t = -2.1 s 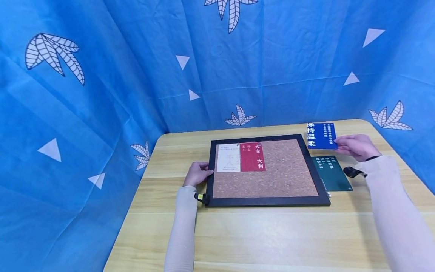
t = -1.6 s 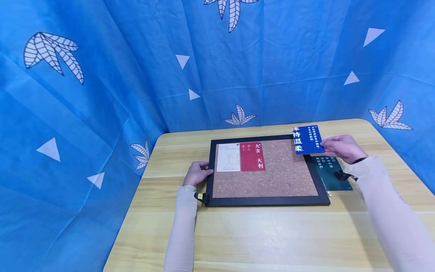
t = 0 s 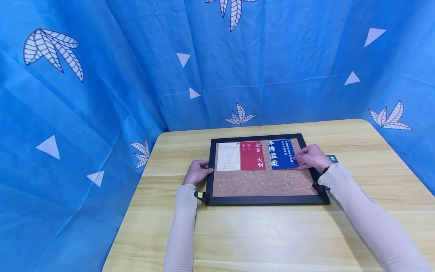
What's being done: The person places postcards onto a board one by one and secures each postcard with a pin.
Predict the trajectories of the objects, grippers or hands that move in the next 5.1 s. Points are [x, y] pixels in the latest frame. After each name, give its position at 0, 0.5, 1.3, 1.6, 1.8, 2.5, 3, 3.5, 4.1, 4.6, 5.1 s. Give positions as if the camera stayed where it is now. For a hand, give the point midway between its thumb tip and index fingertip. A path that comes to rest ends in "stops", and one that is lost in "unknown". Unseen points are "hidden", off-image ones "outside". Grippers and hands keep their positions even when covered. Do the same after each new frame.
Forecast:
left hand: [208, 166] [208, 166] [208, 166] [208, 166] [208, 166] [208, 166] [208, 166] [211, 158] [269, 176] [275, 178] [276, 177]

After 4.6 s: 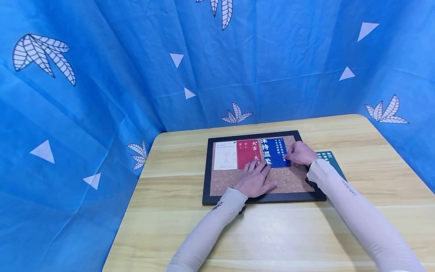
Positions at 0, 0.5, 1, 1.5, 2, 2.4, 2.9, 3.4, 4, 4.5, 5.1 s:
small metal thumbtack: hidden hidden hidden [325, 189] [325, 189] [325, 189] [326, 192] [328, 190] [327, 174] [316, 160] [308, 150]
right hand: [285, 159] [285, 158] [285, 158] [290, 157] [310, 164] [322, 185] [323, 194] [327, 191] [325, 174] [314, 159] [306, 149]

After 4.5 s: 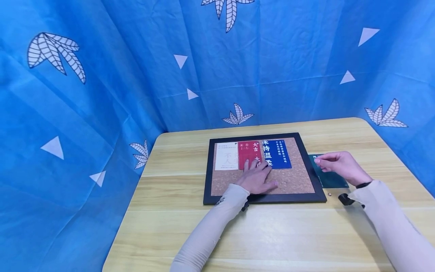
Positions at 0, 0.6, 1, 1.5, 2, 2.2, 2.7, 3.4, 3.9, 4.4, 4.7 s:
small metal thumbtack: [316, 161] [308, 151] [307, 145] [302, 145] [300, 143] [298, 142] [294, 139] [287, 136] stops
right hand: [314, 160] [306, 150] [304, 146] [301, 143] [299, 143] [297, 142] [292, 139] [286, 137] stops

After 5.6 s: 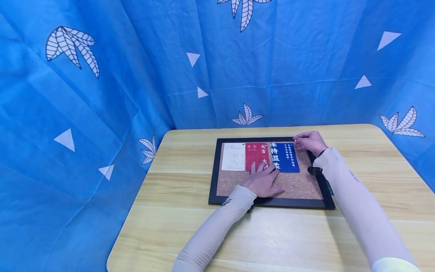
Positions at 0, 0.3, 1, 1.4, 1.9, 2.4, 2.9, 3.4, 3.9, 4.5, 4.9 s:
small metal thumbtack: [294, 140] [294, 143] [286, 144] [288, 144] [290, 143] stops
right hand: [294, 139] [294, 140] [285, 144] [287, 145] [289, 142] stops

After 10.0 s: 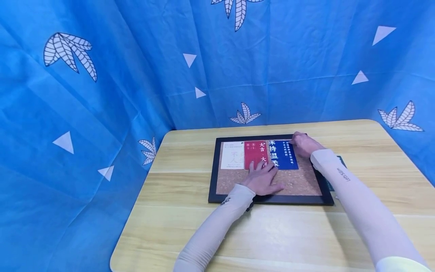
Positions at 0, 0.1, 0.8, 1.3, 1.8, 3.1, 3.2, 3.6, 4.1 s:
dark green postcard with white characters: [341, 161] [341, 161] [341, 161] [341, 161] [341, 161] [336, 171] stops
left hand: [279, 177] [279, 177] [250, 160] [214, 162] [216, 168] stops
right hand: [290, 144] [290, 144] [305, 141] [331, 151] [345, 163] [345, 178] [344, 177] [347, 174] [351, 168]

